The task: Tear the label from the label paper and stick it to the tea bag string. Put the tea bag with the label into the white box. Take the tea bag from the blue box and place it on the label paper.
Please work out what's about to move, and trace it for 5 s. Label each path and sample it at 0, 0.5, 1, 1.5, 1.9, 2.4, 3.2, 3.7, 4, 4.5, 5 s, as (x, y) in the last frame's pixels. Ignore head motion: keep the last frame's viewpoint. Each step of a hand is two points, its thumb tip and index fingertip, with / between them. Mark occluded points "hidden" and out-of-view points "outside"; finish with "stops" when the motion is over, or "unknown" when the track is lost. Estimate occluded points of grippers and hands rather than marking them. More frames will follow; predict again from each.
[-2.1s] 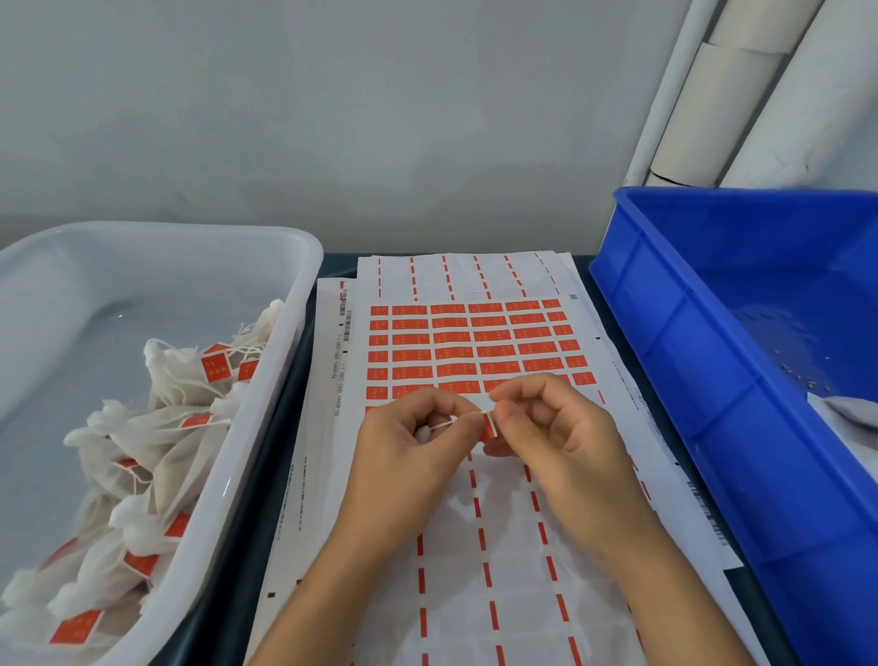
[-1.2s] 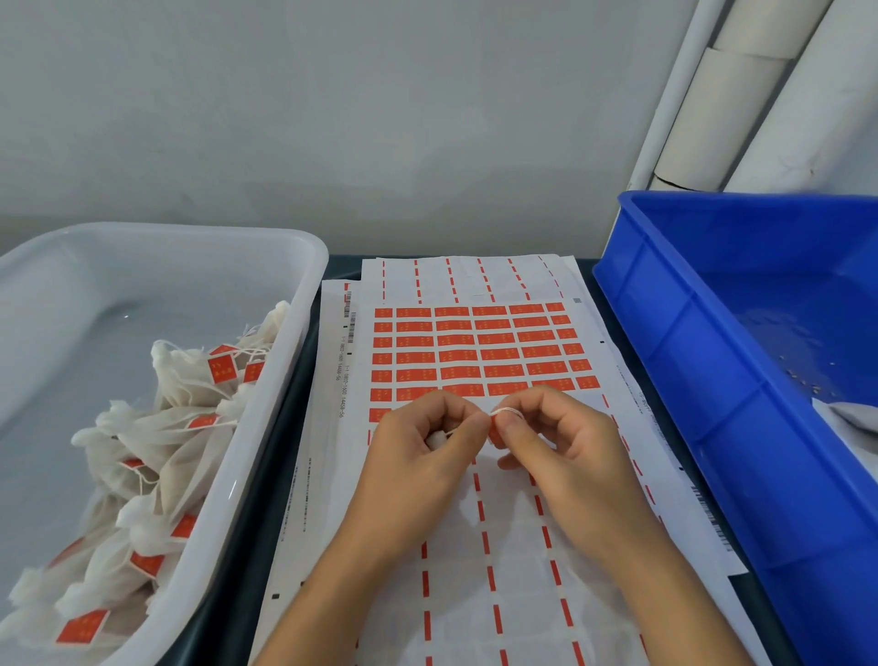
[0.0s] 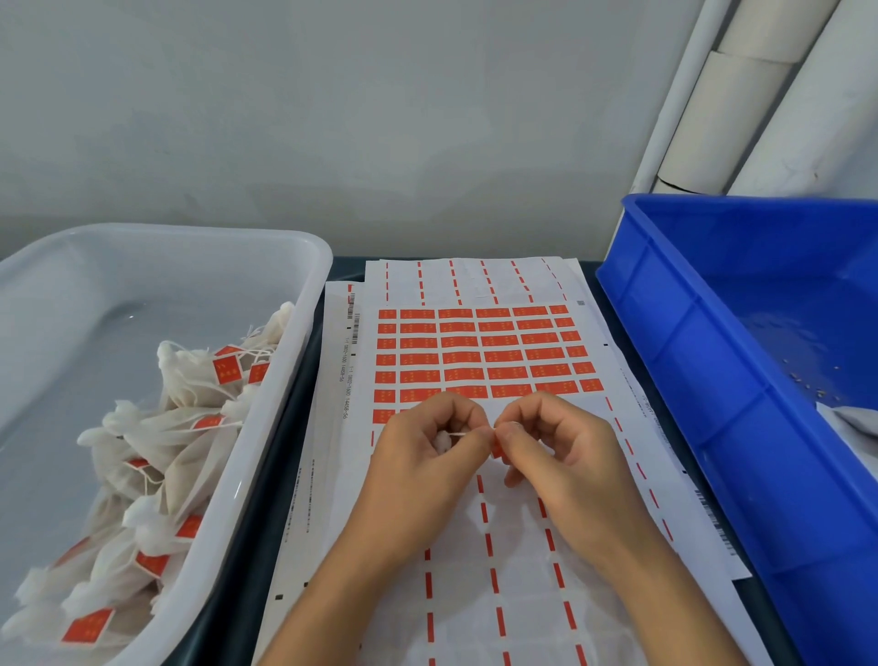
white tea bag with string: (442, 441) (437, 438) (437, 438) (443, 448) (403, 418) (182, 327) (220, 345) (239, 354) stops
red label: (497, 445) (492, 437) (495, 430) (505, 420) (458, 395) (216, 303) hidden hidden hidden hidden hidden
left hand: (486, 429)/(495, 443) (474, 418)/(488, 435) (476, 417)/(488, 431) (481, 428)/(474, 423) (448, 374)/(447, 375) (199, 271)/(192, 266) (316, 326)/(337, 323) (500, 449)/(528, 420) (657, 405)/(682, 359) (844, 524)/outside (834, 524)/outside
right hand: (493, 432)/(491, 437) (485, 432)/(481, 437) (478, 436)/(473, 439) (509, 406)/(508, 405) (458, 394)/(456, 384) (221, 298)/(215, 289) (354, 318)/(314, 306) (502, 464)/(476, 446) (680, 392)/(649, 374) outside outside

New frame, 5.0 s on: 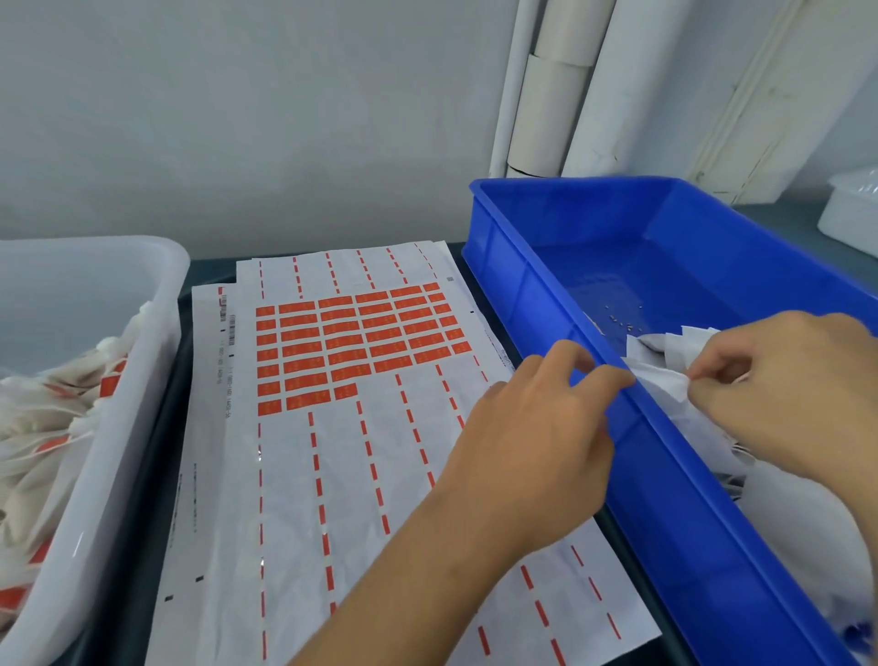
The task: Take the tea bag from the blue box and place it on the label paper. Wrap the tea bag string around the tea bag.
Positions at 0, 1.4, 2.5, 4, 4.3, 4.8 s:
white tea bag with string: (693, 405) (410, 358) (371, 412) (349, 404) (330, 392) (327, 390)
left hand: (603, 413)/(632, 360) (409, 344)/(413, 330) (377, 376)/(394, 398) (370, 380)/(391, 395) (332, 360)/(362, 361) (339, 363)/(370, 378)
right hand: (703, 386)/(696, 401) (444, 305)/(438, 315) (374, 313)/(370, 318) (361, 357)/(355, 355) (354, 363)/(346, 355) (350, 386)/(353, 367)

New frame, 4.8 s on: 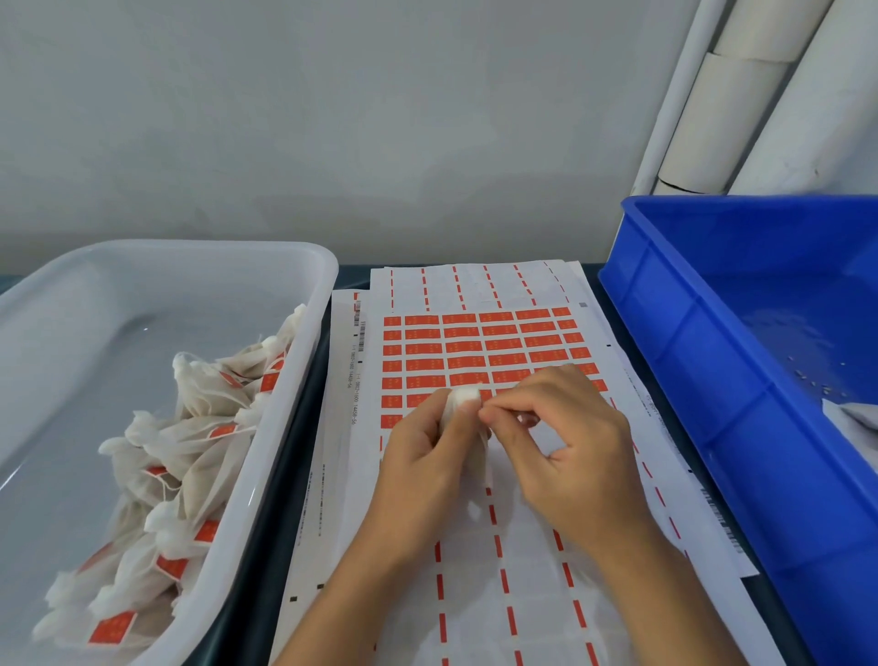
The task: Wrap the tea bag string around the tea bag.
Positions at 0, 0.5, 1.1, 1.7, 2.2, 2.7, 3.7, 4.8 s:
white tea bag with string: (464, 419) (465, 432) (489, 450) (487, 449) (492, 442) (466, 424) (482, 442) (476, 437)
left hand: (482, 393)/(511, 414) (493, 419)/(494, 435) (514, 438)/(512, 444) (505, 437)/(507, 441) (509, 428)/(519, 433) (486, 403)/(496, 413) (490, 409)/(506, 431) (489, 413)/(509, 424)
right hand: (487, 418)/(491, 396) (493, 413)/(488, 406) (500, 404)/(500, 415) (503, 403)/(504, 417) (514, 397)/(501, 405) (503, 401)/(499, 395) (499, 406)/(499, 396) (493, 413)/(494, 406)

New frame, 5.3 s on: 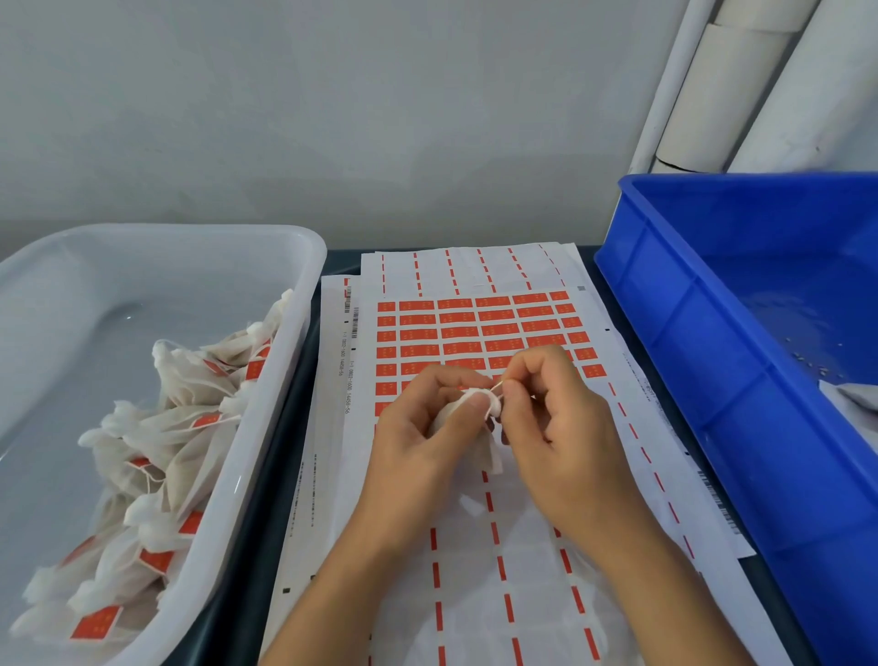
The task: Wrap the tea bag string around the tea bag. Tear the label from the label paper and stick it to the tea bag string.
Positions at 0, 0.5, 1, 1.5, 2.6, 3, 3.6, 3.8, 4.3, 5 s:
white tea bag with string: (469, 419) (458, 422) (458, 426) (458, 430) (467, 434) (466, 441) (393, 418) (399, 433) hidden hidden
red label: hidden hidden hidden hidden hidden hidden (476, 402) (476, 402) (464, 400) (449, 398)
white sheet of red labels: (501, 478) (501, 478) (501, 478) (501, 478) (501, 478) (501, 478) (501, 478) (501, 478) (547, 462) (552, 461)
left hand: (484, 394)/(494, 394) (508, 405)/(493, 401) (502, 413)/(494, 405) (495, 409)/(490, 410) (500, 418)/(508, 432) (503, 410)/(510, 429) (366, 353)/(400, 364) (380, 359)/(411, 369) (403, 368)/(432, 377) (404, 366)/(434, 379)
right hand: (502, 383)/(502, 386) (512, 390)/(513, 383) (511, 386)/(508, 392) (502, 405)/(476, 363) (513, 404)/(527, 401) (516, 394)/(517, 387) (477, 437)/(491, 376) (461, 412)/(489, 369) (420, 393)/(470, 375) (429, 379)/(463, 383)

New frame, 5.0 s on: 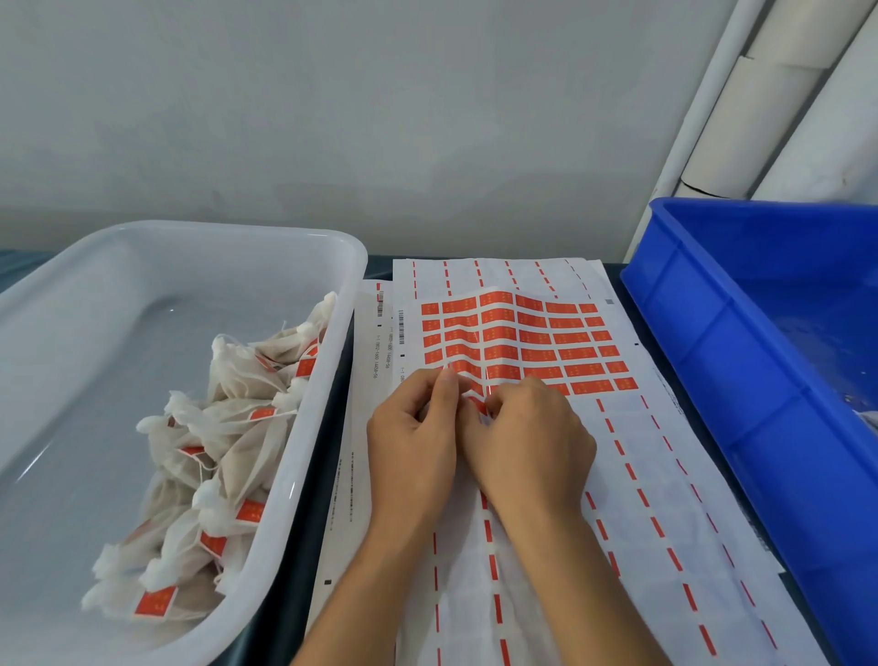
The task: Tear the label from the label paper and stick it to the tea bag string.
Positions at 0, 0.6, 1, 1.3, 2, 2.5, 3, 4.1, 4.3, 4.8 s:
white tea bag with string: hidden (433, 413) (434, 410) (442, 411) (473, 430) (456, 423) hidden hidden hidden (441, 416)
red label: (484, 405) (505, 385) (521, 369) (535, 356) (538, 358) (562, 353) (529, 387) (507, 393) (505, 393) (497, 396)
white sheet of red labels: (597, 470) (473, 471) (528, 473) stops
left hand: (445, 372)/(474, 385) (452, 375)/(478, 383) (459, 374)/(478, 382) (468, 373)/(487, 382) (506, 402)/(531, 415) (494, 393)/(504, 414) (486, 386)/(506, 400) (483, 391)/(513, 409) (488, 393)/(511, 413) (487, 389)/(499, 414)
right hand: (465, 386)/(495, 391) (481, 384)/(495, 387) (537, 358)/(536, 373) (532, 372)/(530, 368) (517, 392)/(525, 364) (562, 364)/(556, 358) (534, 384)/(517, 378) (509, 395)/(504, 388) (506, 395)/(505, 390) (543, 382)/(520, 359)

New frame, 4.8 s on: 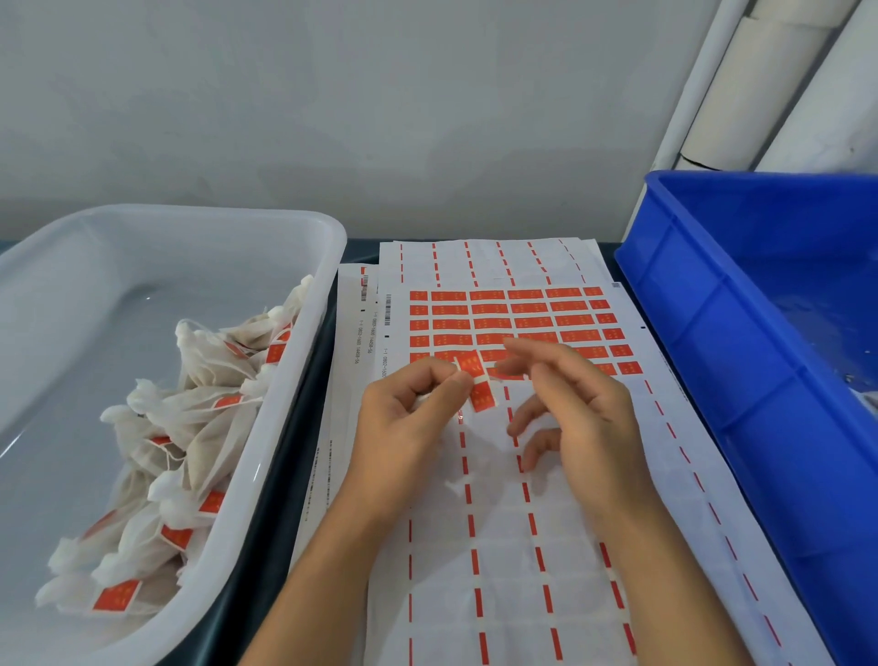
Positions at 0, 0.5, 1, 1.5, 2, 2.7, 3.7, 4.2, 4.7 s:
red label: (475, 380) (476, 386) (479, 388) (480, 387) (500, 383) (503, 383) (499, 395) stops
left hand: (467, 373)/(479, 399) (469, 380)/(474, 406) (475, 384)/(477, 403) (477, 382)/(484, 398) (504, 386)/(475, 389) (498, 388)/(494, 366) (483, 386)/(494, 390) stops
right hand: (525, 365)/(501, 341) (491, 387)/(481, 391) (500, 383)/(484, 393) (489, 393)/(480, 392) (508, 385)/(506, 393) (520, 375)/(508, 389) (520, 367)/(507, 367) (520, 366)/(508, 370) (509, 375)/(497, 373)

